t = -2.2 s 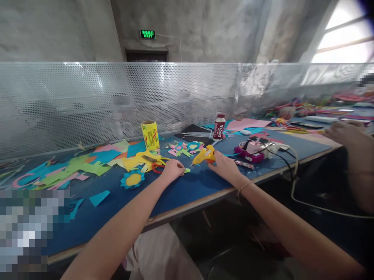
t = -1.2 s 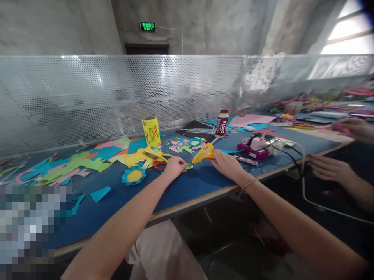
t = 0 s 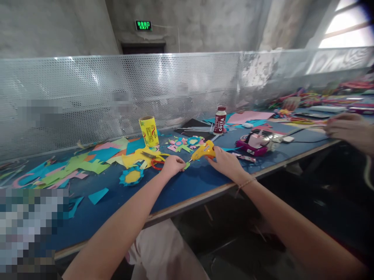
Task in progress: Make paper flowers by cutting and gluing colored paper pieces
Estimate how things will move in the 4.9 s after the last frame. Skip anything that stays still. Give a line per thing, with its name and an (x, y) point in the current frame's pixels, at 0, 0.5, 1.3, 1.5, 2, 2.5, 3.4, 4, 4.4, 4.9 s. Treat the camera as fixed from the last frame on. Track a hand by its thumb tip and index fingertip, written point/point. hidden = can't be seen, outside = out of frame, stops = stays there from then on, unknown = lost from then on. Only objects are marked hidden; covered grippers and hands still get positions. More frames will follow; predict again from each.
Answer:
small green paper leaf: (187, 166) (186, 166) (186, 166) (186, 165) (184, 166) (184, 166) (185, 165) (145, 149) (130, 153) (132, 156)
left hand: (185, 165)/(185, 167) (185, 166)/(186, 167) (184, 166)/(186, 168) (183, 166)/(185, 167) (180, 164)/(183, 165) (180, 165)/(183, 165) (181, 164)/(183, 163) (144, 152)/(144, 150) (128, 156)/(129, 154) (128, 158)/(131, 156)
right hand: (208, 157)/(213, 152) (205, 159)/(211, 152) (205, 160)/(211, 153) (207, 157)/(213, 152) (208, 158)/(212, 154) (208, 158)/(211, 153) (208, 156)/(214, 151) (206, 131)/(206, 135) (144, 142)/(153, 144) (141, 150)/(151, 153)

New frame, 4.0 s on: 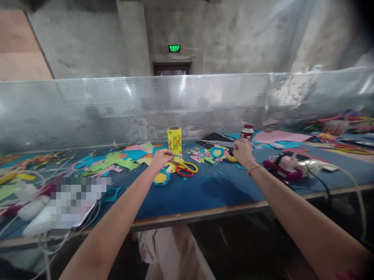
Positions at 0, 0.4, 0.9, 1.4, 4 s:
small green paper leaf: (175, 155) (161, 157) (163, 159) (163, 158) (172, 157)
blue paper flower with yellow center: (161, 179) (161, 179) (161, 179) (161, 179) (162, 163)
left hand: (174, 157)/(174, 155) (159, 159)/(159, 157) (160, 161)/(161, 159) (161, 164)/(166, 163) (161, 163)/(159, 158)
right hand: (232, 146)/(232, 150) (174, 148)/(182, 151) (171, 155)/(179, 160) (166, 164)/(167, 159) (174, 156)/(176, 162)

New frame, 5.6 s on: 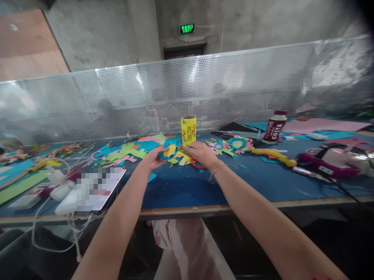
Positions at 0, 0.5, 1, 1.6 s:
right hand: (189, 150)/(180, 146) (186, 149)/(181, 149) (187, 147)/(189, 154) (189, 148)/(189, 154)

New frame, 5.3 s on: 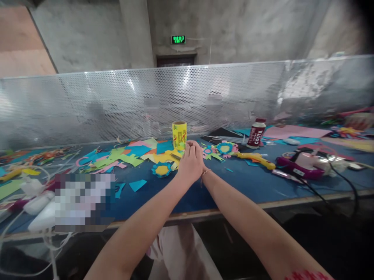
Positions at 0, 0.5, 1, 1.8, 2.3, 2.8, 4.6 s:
small green paper leaf: hidden hidden hidden hidden (175, 151) (171, 150) (159, 155)
left hand: (199, 156)/(199, 148) (198, 159)/(195, 152) (198, 161)/(197, 151) (195, 162)/(194, 156) (167, 152)/(168, 151) (171, 155)/(169, 152) (165, 157)/(164, 158)
right hand: (190, 148)/(187, 144) (189, 151)/(184, 146) (189, 148)/(185, 145) (186, 149)/(184, 148) (179, 150)/(176, 150) (174, 152)/(174, 150) (187, 166)/(190, 164)

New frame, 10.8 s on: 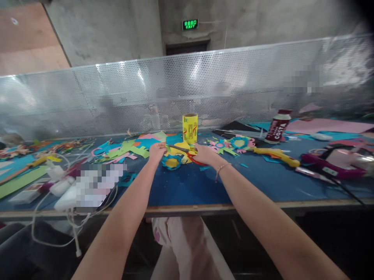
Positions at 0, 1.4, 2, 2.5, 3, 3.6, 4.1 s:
scissors with red and yellow handles: (189, 152) (227, 135) (221, 131) (216, 135) (209, 136) (197, 143) (194, 140)
left hand: (167, 149)/(166, 146) (188, 135)/(196, 136) (215, 149)/(228, 152) (166, 147)/(164, 150) unknown
right hand: (193, 156)/(194, 153) (227, 128)/(229, 131) (217, 126)/(210, 131) (206, 138)/(208, 137) (202, 141)/(205, 139) (193, 147)/(197, 145) (180, 148)/(184, 148)

